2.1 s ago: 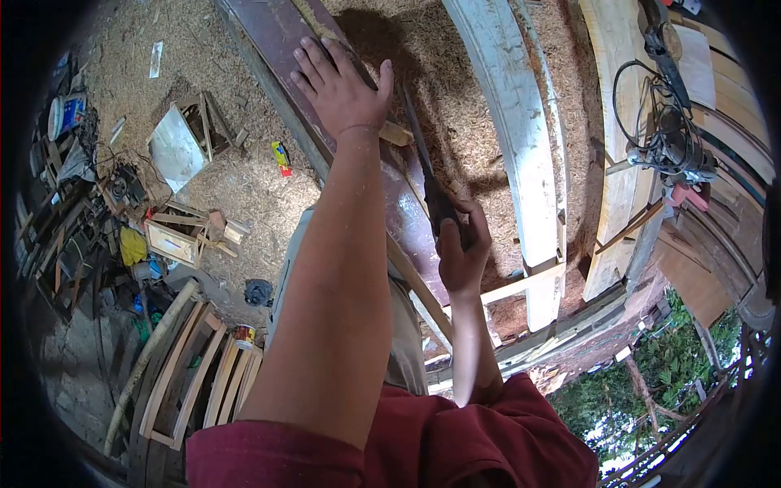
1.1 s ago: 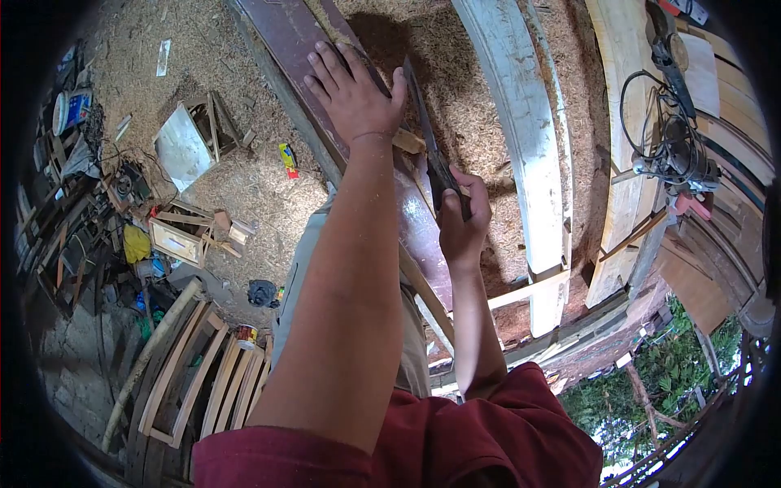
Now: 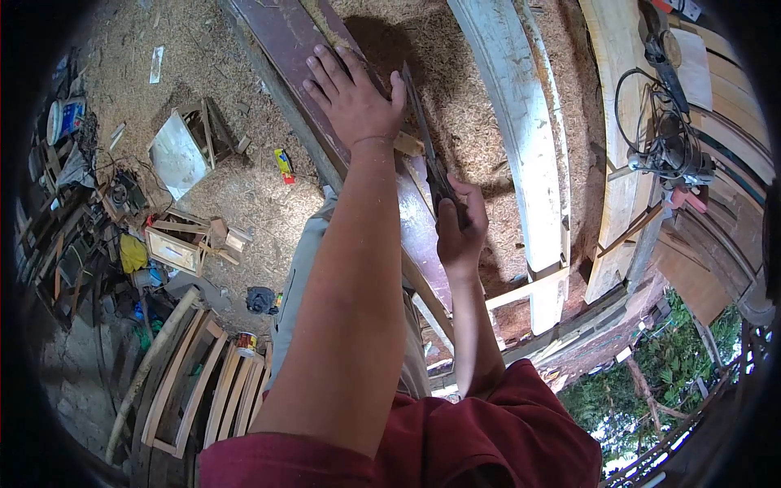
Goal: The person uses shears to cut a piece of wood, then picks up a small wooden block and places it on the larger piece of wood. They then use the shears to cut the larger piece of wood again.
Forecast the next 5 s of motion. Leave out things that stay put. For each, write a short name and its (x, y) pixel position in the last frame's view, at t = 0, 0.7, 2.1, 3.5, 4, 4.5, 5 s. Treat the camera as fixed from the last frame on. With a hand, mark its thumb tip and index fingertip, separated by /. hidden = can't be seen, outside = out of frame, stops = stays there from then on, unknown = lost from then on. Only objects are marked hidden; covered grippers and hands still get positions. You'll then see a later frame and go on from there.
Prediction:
hand saw with dark handle: (431, 154) (435, 167) (437, 160) (440, 173) (439, 167) (445, 173) (448, 166)
right hand: (446, 202)/(446, 185) (452, 218)/(451, 201) (457, 204)/(455, 189) (462, 228)/(457, 211) (462, 216)/(459, 203) (466, 235)/(465, 216) (458, 223)/(462, 202)

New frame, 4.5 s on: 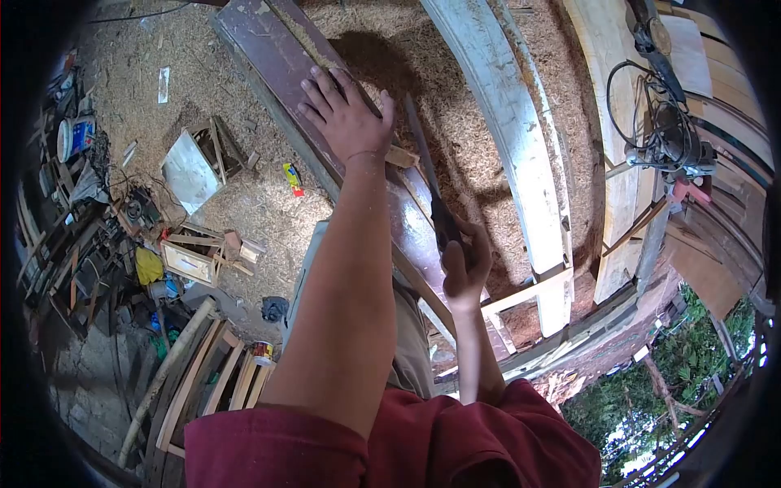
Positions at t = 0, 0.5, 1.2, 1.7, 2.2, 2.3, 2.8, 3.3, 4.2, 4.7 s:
hand saw with dark handle: (432, 183) (437, 176) (411, 166) (405, 143) (396, 131) (395, 129) (397, 128) (396, 126) (396, 130) (399, 137)
small light wooden piece: (399, 156) (399, 157) (340, 107) (361, 106) (366, 101) stops
left hand: (384, 91)/(335, 68) (378, 91)/(334, 68) (301, 52)/(261, 38) (328, 50)/(282, 37) (328, 43)/(279, 42) (332, 43)/(280, 43) (331, 46)/(279, 43) (326, 48)/(280, 43) stops
right hand: (455, 241)/(453, 223) (449, 230)/(453, 209) (431, 224)/(434, 199) (427, 199)/(431, 171) (420, 181)/(421, 154) (421, 181)/(421, 153) (424, 178)/(423, 154) (425, 178)/(422, 153) (425, 185)/(422, 158) (427, 190)/(426, 164)

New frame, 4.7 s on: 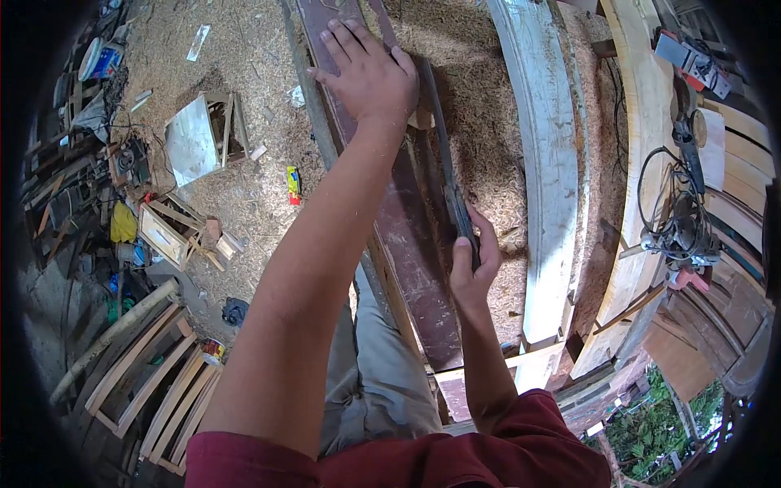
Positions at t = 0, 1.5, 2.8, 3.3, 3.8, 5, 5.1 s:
hand saw with dark handle: (447, 168) (446, 168) (442, 148) (439, 141) (440, 180) (435, 160) (432, 141)
right hand: (462, 235)/(466, 206) (461, 236)/(468, 206) (458, 219)/(466, 192) (449, 210)/(457, 181) (447, 247)/(453, 220) (435, 234)/(449, 209) (431, 224)/(442, 201)

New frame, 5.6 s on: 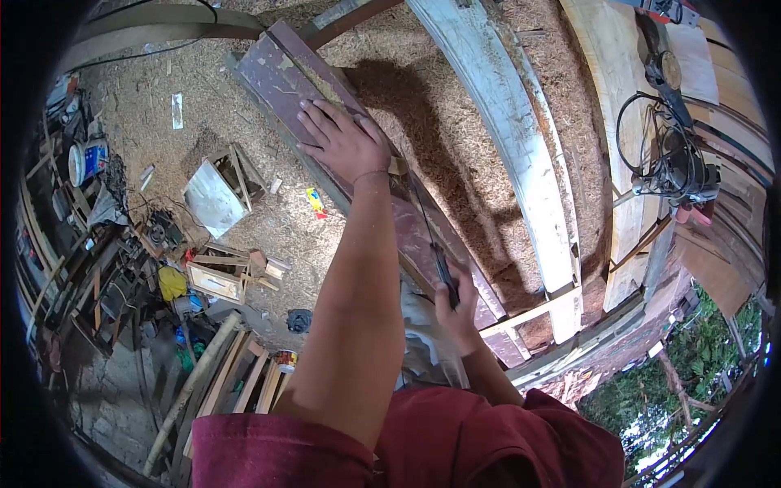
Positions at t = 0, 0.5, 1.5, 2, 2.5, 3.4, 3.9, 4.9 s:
hand saw with dark handle: (430, 229) (416, 189) (424, 209) (415, 184) (426, 220) (417, 197) (419, 194) (420, 202)
right hand: (437, 274)/(444, 253) (431, 243)/(437, 219) (439, 257)/(443, 233) (428, 235)/(433, 213) (442, 273)/(445, 249) (431, 249)/(436, 227) (432, 241)/(436, 218) (435, 256)/(437, 234)

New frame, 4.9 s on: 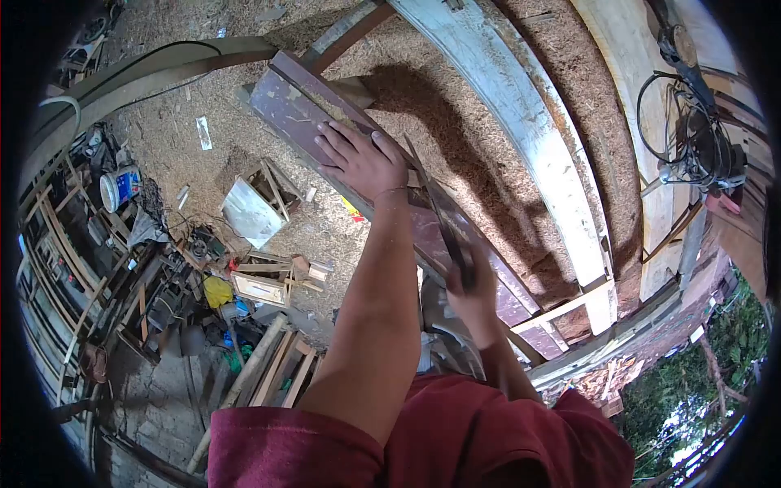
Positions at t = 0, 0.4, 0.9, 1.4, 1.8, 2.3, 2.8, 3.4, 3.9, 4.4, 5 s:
hand saw with dark handle: (438, 215) (432, 192) (447, 230) (433, 200) (428, 191) (443, 239) (426, 186) (432, 195) (449, 250) (431, 198) (437, 221)
right hand: (456, 266)/(457, 244) (446, 243)/(452, 221) (456, 282)/(464, 260) (447, 250)/(455, 229) (440, 248)/(447, 227) (451, 277)/(454, 257) (442, 247)/(449, 229) (444, 248)/(449, 229) (462, 295)/(469, 274) (442, 258)/(449, 236) (447, 271)/(454, 254)

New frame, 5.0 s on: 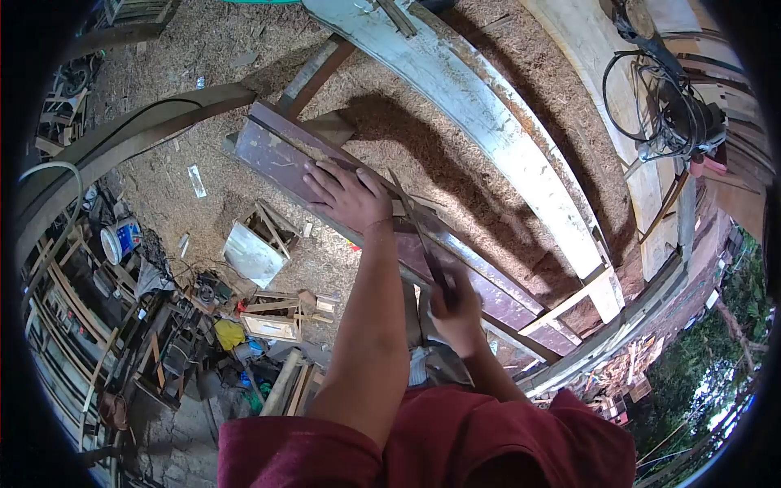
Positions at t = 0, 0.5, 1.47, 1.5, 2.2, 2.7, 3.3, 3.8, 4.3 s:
hand saw with dark handle: (422, 242) (428, 254) (433, 265) (434, 266) (441, 252) (425, 233) (429, 241) stops
left hand: (357, 168)/(318, 159) (360, 176)/(319, 166) (360, 168)/(322, 160) (360, 168)/(322, 160) (363, 170)/(334, 151) stops
right hand: (438, 287)/(443, 270) (443, 296)/(445, 277) (442, 301)/(446, 280) (443, 308)/(449, 286) (455, 302)/(459, 276) (441, 286)/(445, 262) (446, 283)/(447, 262) (447, 279)/(447, 260) (448, 287)/(443, 266)

